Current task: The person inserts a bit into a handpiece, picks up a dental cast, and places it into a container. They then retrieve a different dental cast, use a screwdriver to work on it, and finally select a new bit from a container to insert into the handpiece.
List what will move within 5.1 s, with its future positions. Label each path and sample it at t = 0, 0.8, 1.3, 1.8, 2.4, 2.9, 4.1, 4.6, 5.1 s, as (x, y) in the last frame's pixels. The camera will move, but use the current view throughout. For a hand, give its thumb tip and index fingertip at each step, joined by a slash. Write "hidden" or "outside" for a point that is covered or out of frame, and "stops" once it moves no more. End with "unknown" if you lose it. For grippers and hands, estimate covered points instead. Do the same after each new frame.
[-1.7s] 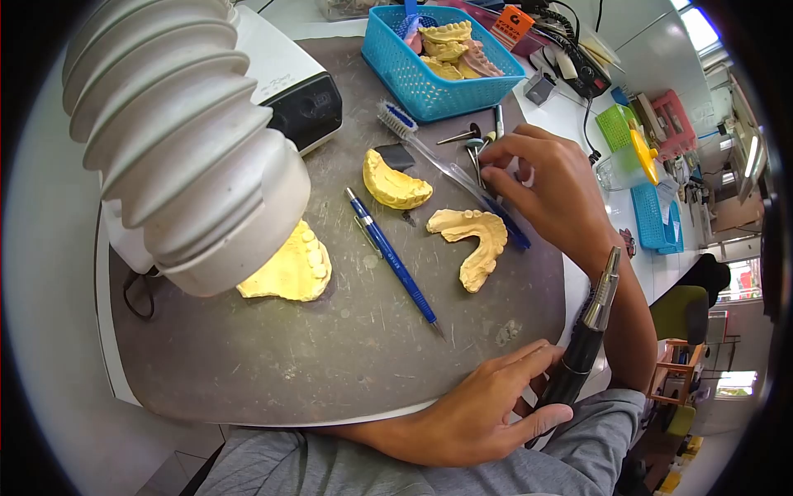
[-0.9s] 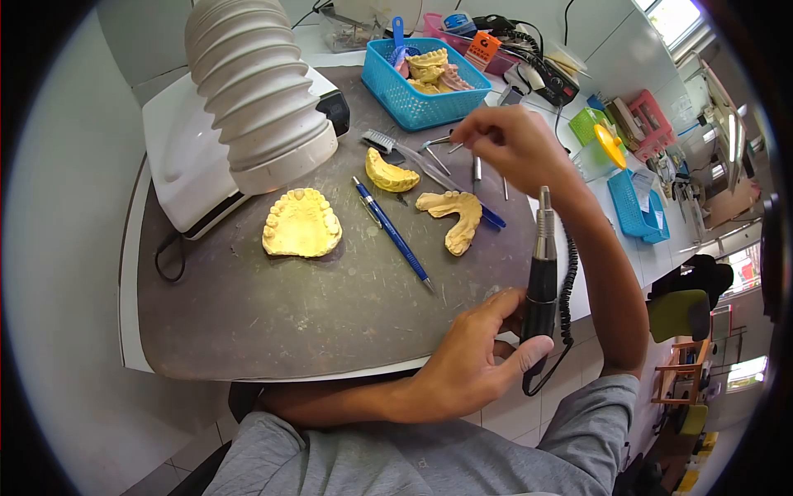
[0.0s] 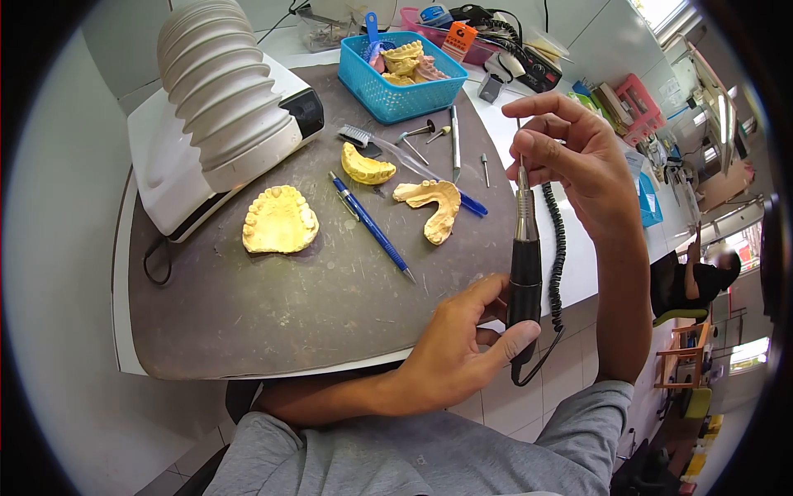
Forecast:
black dental handpiece: (525, 270) (522, 264) (516, 259) (518, 272) (532, 387) (501, 240) (504, 190) (529, 110) (497, 173)
thin metal bit: (519, 134) (504, 157) (501, 148) (484, 165) (445, 163) (382, 164) hidden hidden hidden
left hand: (534, 327)/(529, 284) (534, 322)/(529, 283) (533, 314)/(530, 279) (526, 318)/(536, 271) (523, 376)/(546, 338) (271, 246)/(258, 173) (286, 241)/(305, 154) (296, 239)/(304, 146) (289, 230)/(306, 140)
right hand: (522, 129)/(503, 110) (508, 138)/(492, 132) (503, 195)/(516, 210) (521, 217)/(505, 226) (539, 366)/(489, 398) (436, 233)/(416, 188) (469, 152)/(435, 131) (476, 105)/(459, 166) (490, 183)/(507, 160)

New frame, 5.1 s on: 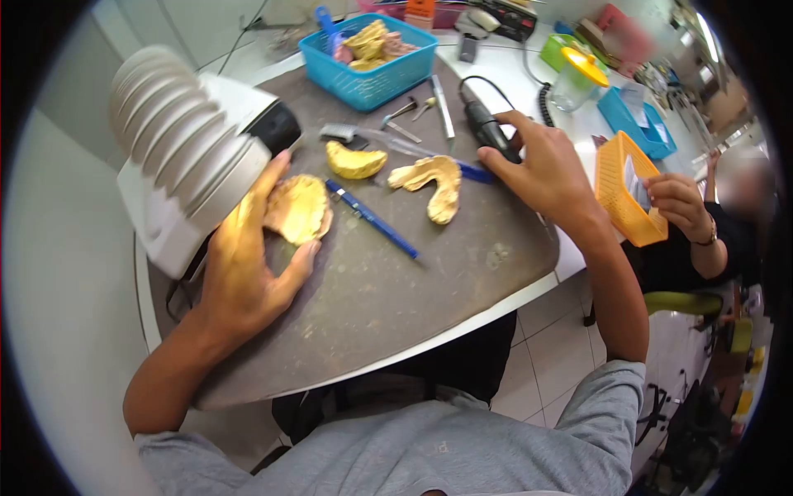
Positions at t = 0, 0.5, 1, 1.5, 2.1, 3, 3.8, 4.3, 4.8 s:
black dental handpiece: (492, 134) (488, 146) (483, 159) stops
large yellow upper dental cast: (299, 208) (299, 208) (306, 210) (306, 214) (312, 216) (368, 107) (624, 102) (624, 110) (624, 117)
small yellow dental cast: (356, 162) (356, 162) (356, 162) (356, 162) (369, 182) hidden hidden hidden (633, 132)
tan horseshoe-shaped dental cast: (440, 176) (440, 176) (437, 184) (390, 157) (383, 160) (464, 100) (646, 122) stops
left hand: (293, 243)/(284, 153) (307, 250)/(283, 160) (307, 248)/(279, 157) (306, 256)/(275, 158) (318, 256)/(278, 155) (303, 253)/(275, 150) (334, 326)/(328, 272) unknown
right hand: (487, 146)/(501, 118) (424, 140)/(425, 116) (426, 183)/(425, 155) (373, 181)/(379, 140) (341, 169)/(359, 165) (432, 85)/(446, 91) (636, 104)/(644, 113) unknown

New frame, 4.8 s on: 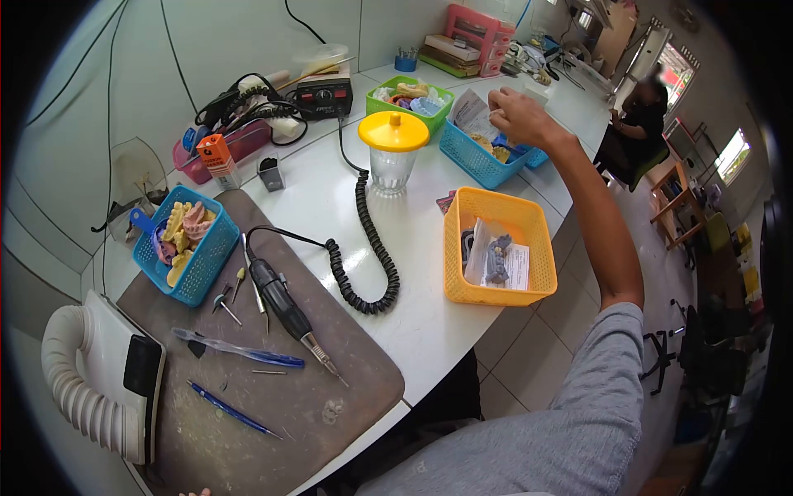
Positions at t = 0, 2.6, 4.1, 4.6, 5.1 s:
right hand: (493, 110)/(496, 104) (601, 125)/(618, 124) unknown

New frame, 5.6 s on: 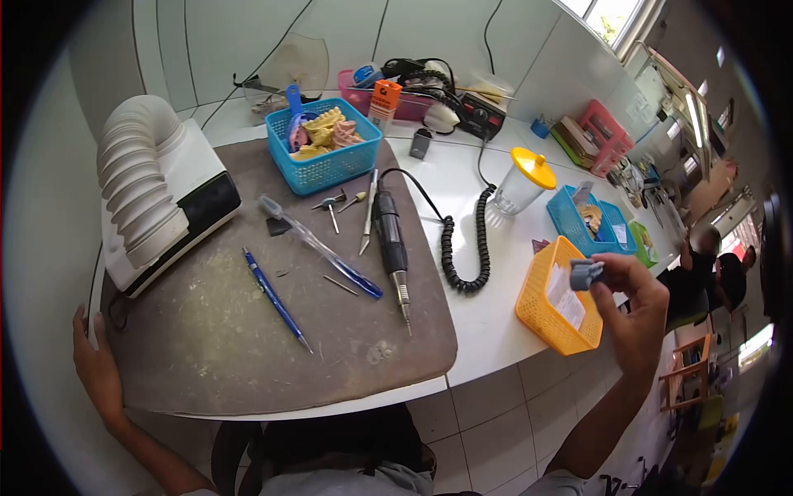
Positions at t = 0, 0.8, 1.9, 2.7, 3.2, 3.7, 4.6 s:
gray-blue dental model: (585, 273) (356, 327) (349, 332) (354, 332) (362, 337) (349, 343) (324, 317)
left hand: (93, 312)/(79, 306) (342, 353)/(353, 304) (332, 350)/(343, 322) (337, 350)/(341, 327) (337, 354)/(340, 331) (344, 352)/(350, 316) (322, 343)/(310, 306)
right hand: (594, 284)/(596, 256) (393, 286)/(405, 255) (370, 327)/(367, 313) (361, 340)/(362, 319) (369, 358)/(384, 331) (368, 356)/(379, 332) (601, 393)/(589, 385)

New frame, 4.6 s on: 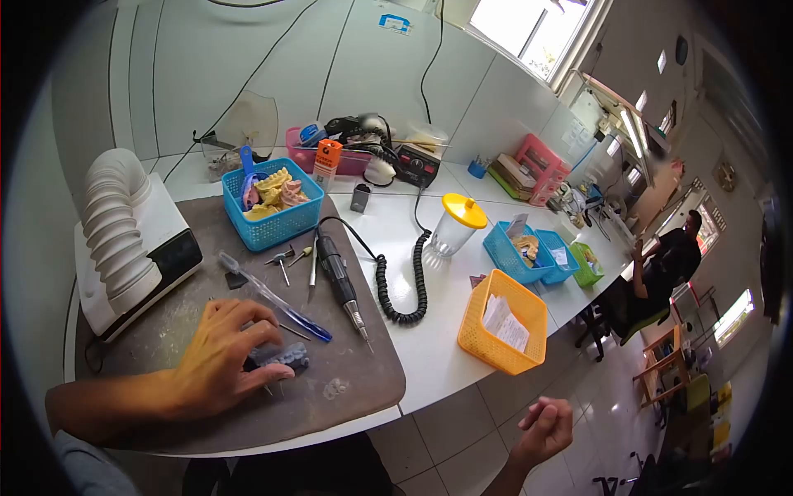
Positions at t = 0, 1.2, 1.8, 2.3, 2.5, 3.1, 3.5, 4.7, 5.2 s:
green plastic basket: (585, 264) (584, 265) (544, 222) (507, 198) stops
round blue bit holder: (477, 166) (477, 166) (477, 166) (477, 166) (477, 166) (477, 169) (485, 159) (460, 331) (398, 343)
left hand: (283, 382)/(269, 350) (202, 446)/(179, 403) (173, 463)/(157, 413) (154, 465)/(130, 411) (125, 456)/(106, 431) unknown
right hand: (553, 401)/(541, 396) (594, 268)/(593, 270) (559, 232)/(560, 234) (534, 192)/(538, 196) (518, 176)/(524, 172) (467, 169)/(480, 158) (477, 156)/(484, 151) (476, 351)/(460, 297) (402, 359)/(412, 288)

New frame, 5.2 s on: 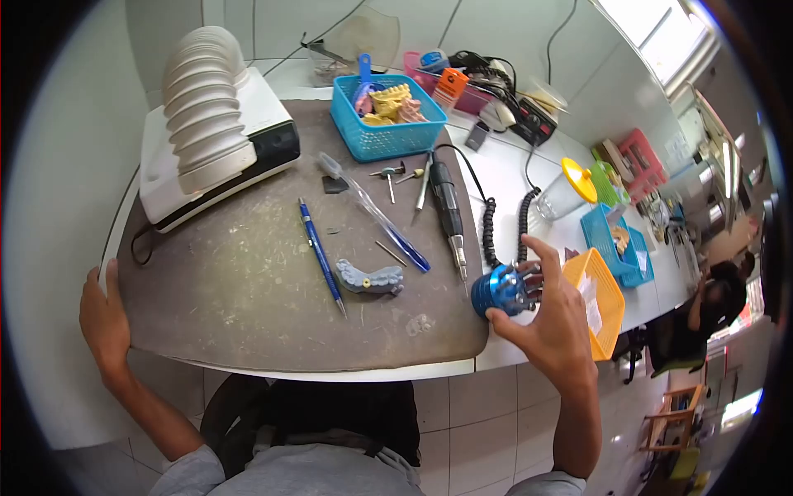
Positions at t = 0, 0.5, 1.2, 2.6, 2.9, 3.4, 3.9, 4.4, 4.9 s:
gray-blue dental model: (369, 279) (369, 279) (372, 282) hidden (265, 247) (263, 277) (265, 280) stops
small metal screwdriver: hidden hidden (530, 289) (362, 255) (266, 260) stops
left hand: (108, 259)/(92, 269) (129, 264)/(107, 230) (363, 311)/(379, 258) (324, 281)/(308, 257) (255, 303)/(241, 281) (244, 274)/(250, 245) (250, 280)/(247, 263) stops
right hand: (494, 312)/(526, 240) (644, 360)/(646, 343) (510, 273)/(526, 274) (366, 264)/(364, 247) (278, 267)/(265, 250) (294, 268)/(272, 249) (266, 279)/(264, 248) (265, 263)/(296, 269) (270, 269)/(285, 253)

